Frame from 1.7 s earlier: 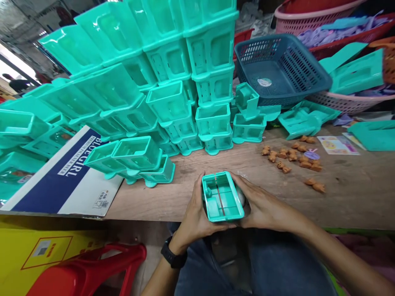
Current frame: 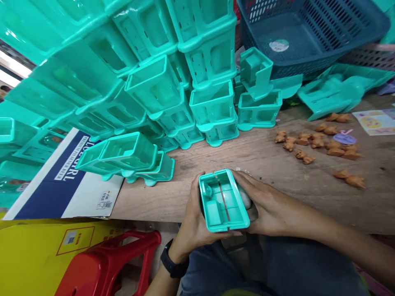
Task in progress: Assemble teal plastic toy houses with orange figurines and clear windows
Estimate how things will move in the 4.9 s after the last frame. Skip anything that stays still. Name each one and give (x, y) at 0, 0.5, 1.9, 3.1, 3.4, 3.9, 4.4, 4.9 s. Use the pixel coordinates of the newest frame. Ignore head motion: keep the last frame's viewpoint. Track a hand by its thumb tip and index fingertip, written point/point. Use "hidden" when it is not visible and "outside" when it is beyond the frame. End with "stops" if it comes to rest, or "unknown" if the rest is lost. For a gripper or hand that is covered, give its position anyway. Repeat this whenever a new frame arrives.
teal toy house body: (214, 202) (214, 201) (211, 204) (204, 204) (206, 204) (206, 202) (213, 204) (211, 203)
teal house side panel: (235, 199) (235, 198) (231, 200) (225, 208) (226, 208) (226, 208) (229, 216) (223, 215)
small glue bottle with white nozzle: (245, 199) (245, 198) (243, 204) (236, 215) (236, 215) (236, 217) (207, 177) (200, 184)
left hand: (245, 239)/(205, 172) (243, 236)/(203, 172) (239, 240)/(201, 170) (242, 265)/(205, 185) (247, 254)/(209, 186) (232, 231)/(198, 191) (235, 253)/(203, 194) (234, 241)/(203, 194)
right hand: (237, 222)/(223, 164) (235, 217)/(218, 169) (227, 226)/(217, 175) (219, 225)/(224, 179) (228, 233)/(229, 179) (233, 228)/(235, 178) (232, 168)/(208, 180) (224, 167)/(209, 183)

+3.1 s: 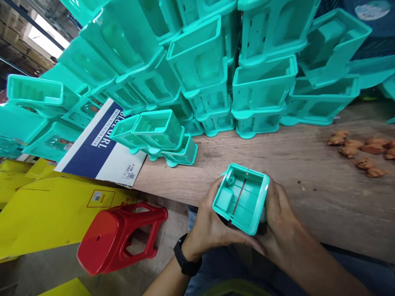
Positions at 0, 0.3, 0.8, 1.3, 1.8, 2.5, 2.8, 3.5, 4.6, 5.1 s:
teal toy house body: (230, 195) (231, 196) (231, 194) (241, 198) (240, 196) (242, 197) (257, 196) (255, 200) (247, 201) (248, 198)
teal house side panel: (253, 204) (254, 205) (253, 205) (260, 214) (255, 211) (258, 213) (276, 216) (273, 220) (261, 221) (263, 217)
small glue bottle with white nozzle: (264, 214) (264, 215) (263, 216) (236, 169) (230, 174) hidden hidden hidden (235, 180) (238, 179)
left hand: (273, 267)/(233, 177) (279, 257)/(238, 178) (258, 230)/(226, 181) (259, 251)/(231, 185) (260, 240)/(232, 185) (257, 239)/(234, 186) (266, 240)/(238, 185) (262, 235)/(236, 189) (257, 230)/(235, 192) (255, 228)/(235, 193)
right hand: (240, 219)/(256, 174) (248, 229)/(262, 175) (254, 226)/(270, 176) (273, 164)/(236, 172) (269, 161)/(239, 175) (249, 187)/(251, 166) (269, 197)/(263, 181) (268, 178)/(236, 140) (275, 171)/(245, 182) (277, 174)/(247, 180)

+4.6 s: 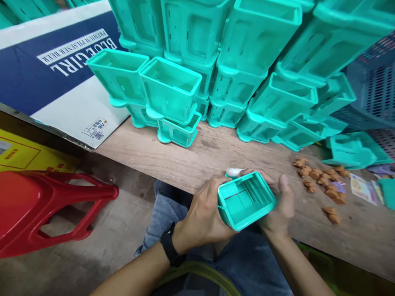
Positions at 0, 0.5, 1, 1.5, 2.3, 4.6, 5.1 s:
teal toy house body: (242, 193) (241, 191) (242, 191) (243, 191) (242, 197) (231, 171) (219, 146)
teal house side panel: (252, 211) (251, 208) (250, 210) (253, 209) (250, 206) (228, 181) (219, 156)
small glue bottle with white nozzle: (235, 173) (235, 173) (237, 172) (238, 172) (288, 176) (293, 198) (346, 239)
left hand: (241, 218)/(236, 184) (237, 217)/(233, 185) (238, 216)/(231, 178) (240, 219)/(231, 175) (252, 215)/(250, 176) (226, 186)/(219, 148) (212, 152)/(218, 139)
right hand: (277, 173)/(243, 177) (272, 176)/(244, 175) (281, 182)/(243, 177) (280, 179)/(255, 176) (253, 192)/(240, 172) (259, 195)/(257, 181) (309, 227)/(295, 215)

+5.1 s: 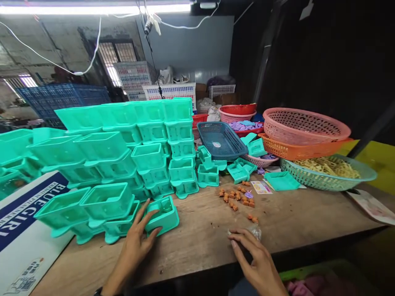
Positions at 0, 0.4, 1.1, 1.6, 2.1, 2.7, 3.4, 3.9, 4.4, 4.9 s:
teal toy house body: (162, 215) (157, 213) (161, 211) (220, 219) (227, 213) (212, 216) hidden hidden (195, 202) (190, 203)
teal house side panel: (165, 224) (160, 221) (159, 222) (215, 231) (222, 223) (204, 229) hidden hidden hidden hidden
small glue bottle with white nozzle: (252, 234) (254, 224) (179, 199) hidden hidden (226, 193) hidden hidden (181, 195) hidden
teal toy house: (107, 203) (107, 203) (111, 199) (166, 236) (183, 229) (174, 234) (177, 229) (119, 246) (182, 207) (182, 207)
teal toy house: (122, 225) (122, 225) (122, 225) (122, 225) (122, 225) (122, 225) (122, 225) (113, 225) (104, 224) (96, 223)
teal toy house: (63, 210) (63, 210) (63, 210) (63, 210) (63, 210) (63, 210) (63, 210) (63, 210) (63, 210) (43, 232)
left hand: (158, 224)/(159, 211) (151, 222)/(155, 205) (109, 203)/(118, 198) (175, 215)/(175, 221) (185, 209)/(188, 209) (174, 217)/(178, 208) (167, 210)/(171, 201) (146, 213)/(147, 213) (112, 203)/(111, 191) (31, 239)/(54, 222)
right hand: (234, 242)/(226, 238) (237, 229)/(232, 227) (165, 214)/(160, 214) (215, 202)/(216, 202) (214, 206)/(217, 202) (219, 219)/(213, 220) unknown

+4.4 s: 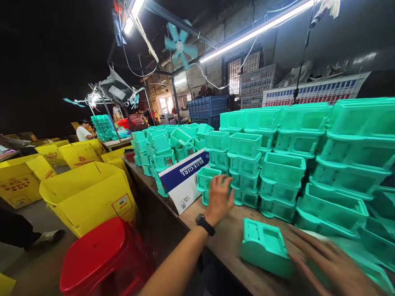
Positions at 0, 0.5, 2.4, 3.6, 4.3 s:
teal toy house body: (352, 271) (336, 262) outside outside outside
small glue bottle with white nozzle: (330, 242) hidden outside outside hidden
teal toy house: (223, 202) (217, 197) (263, 230) stops
teal toy house: (208, 178) (199, 185) (231, 212) (228, 210) (228, 210)
left hand: (233, 191)/(234, 181) (194, 184)/(202, 181) (243, 224)/(248, 209) (288, 288)/outside outside
right hand: (281, 247)/(265, 227) (216, 199)/(216, 194) outside outside outside

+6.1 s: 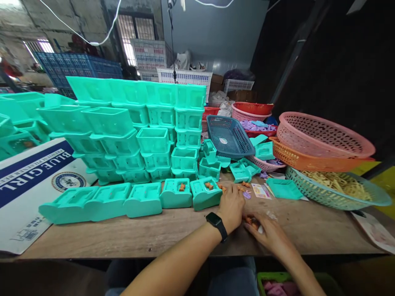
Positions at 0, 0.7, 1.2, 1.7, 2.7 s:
small glue bottle with white nozzle: (267, 222) (203, 189) (162, 168) (129, 185) (160, 240)
orange figurine: (249, 220) (193, 203) (151, 191) stops
orange figurine: hidden hidden hidden (71, 195) (82, 196)
left hand: (238, 207)/(241, 196) (238, 214)/(238, 214) (194, 229)/(190, 224) (78, 196)/(78, 189) (141, 236)/(144, 225)

